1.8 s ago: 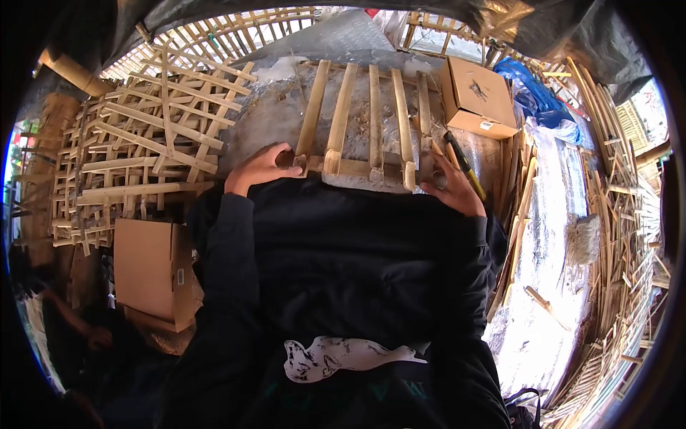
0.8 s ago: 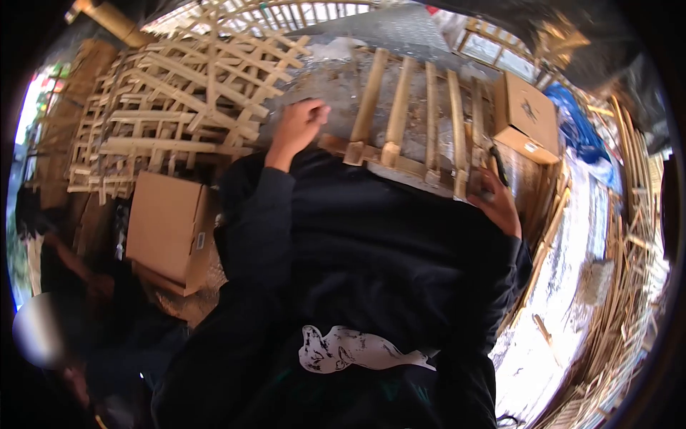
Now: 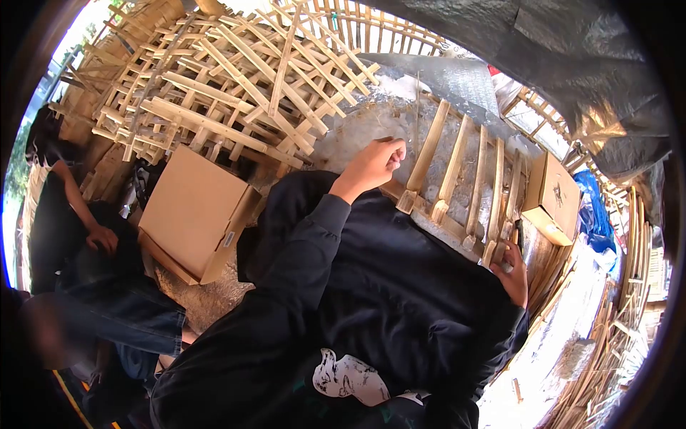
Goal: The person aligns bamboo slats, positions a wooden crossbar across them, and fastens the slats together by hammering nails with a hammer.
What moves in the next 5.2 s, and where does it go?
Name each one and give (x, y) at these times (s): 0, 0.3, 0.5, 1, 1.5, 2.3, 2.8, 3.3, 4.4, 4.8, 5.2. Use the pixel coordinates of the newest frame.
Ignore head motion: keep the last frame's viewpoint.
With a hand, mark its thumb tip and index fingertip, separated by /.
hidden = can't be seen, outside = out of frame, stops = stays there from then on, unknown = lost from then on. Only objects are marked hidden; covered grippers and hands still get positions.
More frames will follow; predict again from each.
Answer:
left hand: (403, 163)/(398, 160) (406, 162)/(393, 165) (401, 162)/(395, 161) (403, 164)/(397, 161) (402, 163)/(397, 161) (398, 160)/(393, 158) (411, 219)/(416, 177) (402, 218)/(421, 180) (427, 169)/(412, 149) (423, 171)/(411, 163) (423, 170)/(411, 164)
right hand: (490, 266)/(505, 239) (492, 267)/(506, 243) (507, 279)/(522, 267) (426, 411)/(420, 417) (469, 302)/(469, 300) (465, 317)/(465, 309) (507, 321)/(507, 309) (494, 253)/(510, 238) (500, 231)/(519, 225) stops

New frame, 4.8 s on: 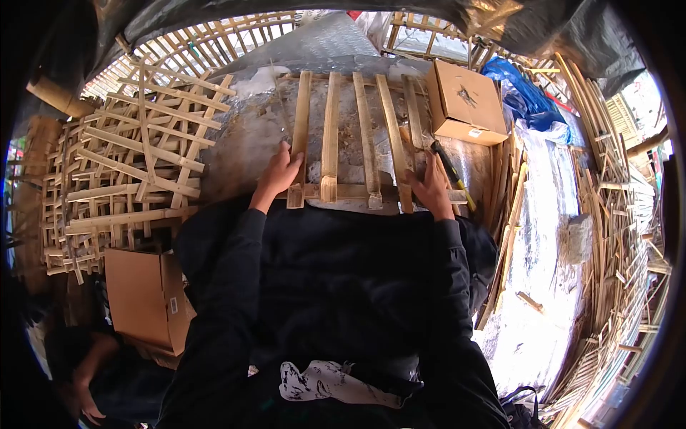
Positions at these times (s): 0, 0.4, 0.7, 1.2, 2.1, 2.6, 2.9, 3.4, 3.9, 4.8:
bamboo slat panel: (366, 133) (366, 133) (365, 133) (365, 133) (360, 133) (359, 129) (362, 127) (365, 128) (366, 126) (368, 117)
wooden crossbar: (356, 192) (356, 192) (356, 192) (356, 192) (356, 192) (359, 189) (364, 187) (367, 186) stops
left hand: (301, 153)/(289, 151) (300, 152)/(287, 153) (300, 153)/(287, 150) (299, 153)/(285, 154) (277, 161)/(262, 176) (295, 174)/(286, 177) (300, 171)/(294, 171) (299, 166)/(293, 169) stops
right hand: (407, 172)/(427, 150) (407, 172)/(425, 152) (407, 172)/(425, 152) (407, 171)/(427, 149) (425, 163)/(428, 152) (369, 198)/(371, 173) (367, 202)/(376, 171) (367, 201)/(377, 166) (436, 162)/(440, 164) (437, 157)/(433, 159)

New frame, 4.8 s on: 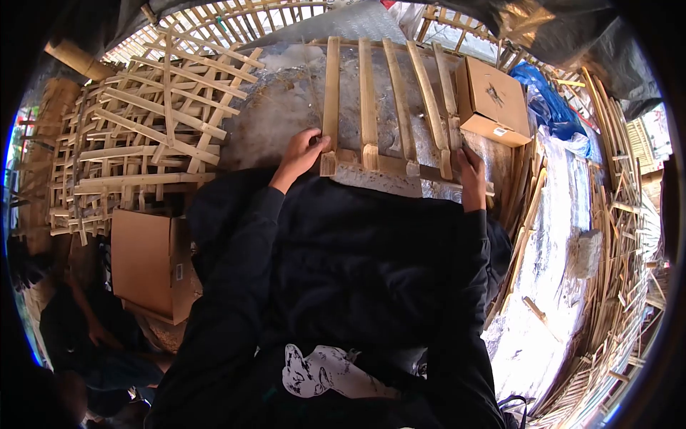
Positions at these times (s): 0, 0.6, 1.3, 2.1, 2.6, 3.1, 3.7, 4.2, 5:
wooden crossbar: (396, 167) (398, 171) (403, 169) (401, 171) (400, 171) (402, 170) (409, 173) (406, 164) (407, 162)
left hand: (329, 138)/(322, 141) (330, 142)/(322, 147) (333, 149)/(326, 156) (347, 169)/(340, 134) (346, 168)/(341, 135) (342, 165)/(333, 132) (341, 164)/(335, 132) (334, 159)/(327, 128) (320, 174)/(326, 130)
right hand: (462, 149)/(458, 151) (454, 150)/(456, 151) (460, 144)/(462, 142) (470, 166)/(472, 152) (468, 168)/(470, 153) (464, 188)/(468, 153) (409, 202)/(424, 194) (403, 185)/(416, 174) (346, 171)/(345, 152)

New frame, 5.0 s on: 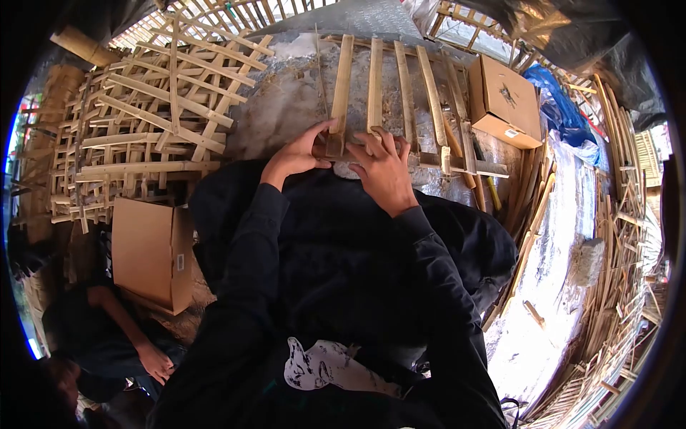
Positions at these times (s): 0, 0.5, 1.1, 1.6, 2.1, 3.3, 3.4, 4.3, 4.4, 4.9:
small metal nail: hidden hidden hidden hidden hidden hidden hidden (359, 131) (340, 141) (339, 141)
left hand: (328, 166)/(337, 122) (331, 164)/(342, 126) (335, 147)/(344, 129) (336, 152)/(326, 142) (342, 150)/(331, 146) (339, 156)/(340, 143) (339, 157)/(341, 140) (336, 169)/(345, 139) (336, 168)/(346, 139) (339, 161)/(345, 131)
right hand: (356, 165)/(355, 146) (374, 165)/(360, 155) (374, 166)/(360, 155) (372, 166)/(360, 157) (377, 168)/(364, 156) (506, 95)/(503, 91) (504, 96)/(502, 94) (364, 130)/(365, 123) (347, 145)/(347, 139) (347, 146)/(345, 140)

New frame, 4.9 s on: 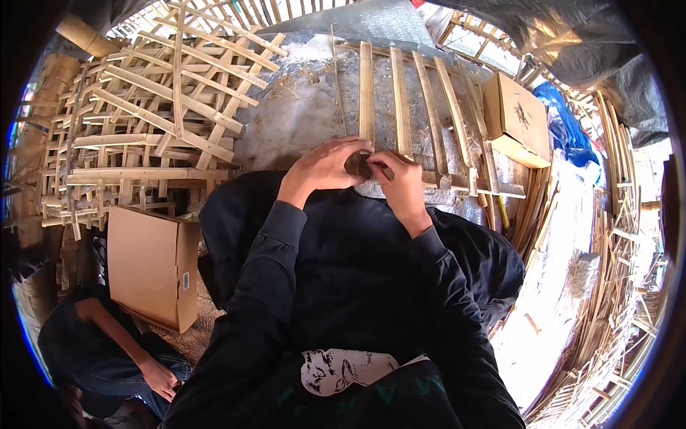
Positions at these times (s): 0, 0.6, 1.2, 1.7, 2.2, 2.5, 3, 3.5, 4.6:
hammer with wooden handle: (477, 180) (477, 180) hidden hidden (491, 213) (505, 234) (444, 180) (411, 177) (416, 179)
left hand: (362, 180)/(370, 148) (368, 166)/(369, 156) (368, 168)/(365, 163) (368, 167)/(365, 163) (370, 168)/(365, 166) (368, 170)/(365, 167) (366, 168)/(365, 167) (366, 170)/(363, 166) (368, 173)/(365, 169)
right hand: (374, 165)/(373, 159) (373, 165)/(382, 151) (456, 197)/(456, 194) (469, 188)/(472, 172) (490, 222)/(502, 212) (522, 247)/(533, 240) (445, 220)/(450, 231) (427, 215)/(439, 215) (430, 217)/(441, 216)

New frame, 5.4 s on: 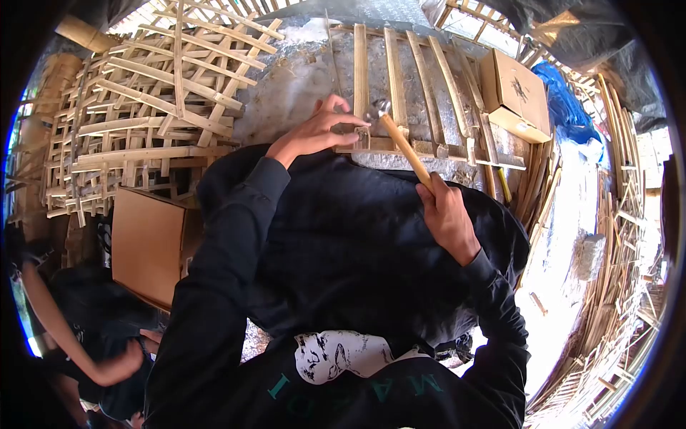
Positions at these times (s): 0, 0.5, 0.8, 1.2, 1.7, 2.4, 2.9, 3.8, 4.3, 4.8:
hammer with wooden handle: (406, 148) (399, 156) (400, 149) (398, 152) (404, 148) (421, 126) (421, 124) (408, 154) (425, 142) (417, 147)
left hand: (353, 141)/(361, 117) (360, 134)/(357, 114) (358, 130)/(350, 127) (358, 132)/(348, 134) (359, 130)/(353, 117) (363, 140)/(358, 121) (367, 143)/(376, 125) (367, 149)/(373, 124) (367, 148)/(375, 125) (359, 161)/(378, 122)
right hand: (418, 186)/(431, 190) (408, 190)/(419, 195) (406, 184)/(416, 191) (414, 189)/(425, 193) (416, 186)/(427, 190) (422, 152)/(437, 162) (422, 150)/(434, 162) (430, 184)/(438, 195) stops

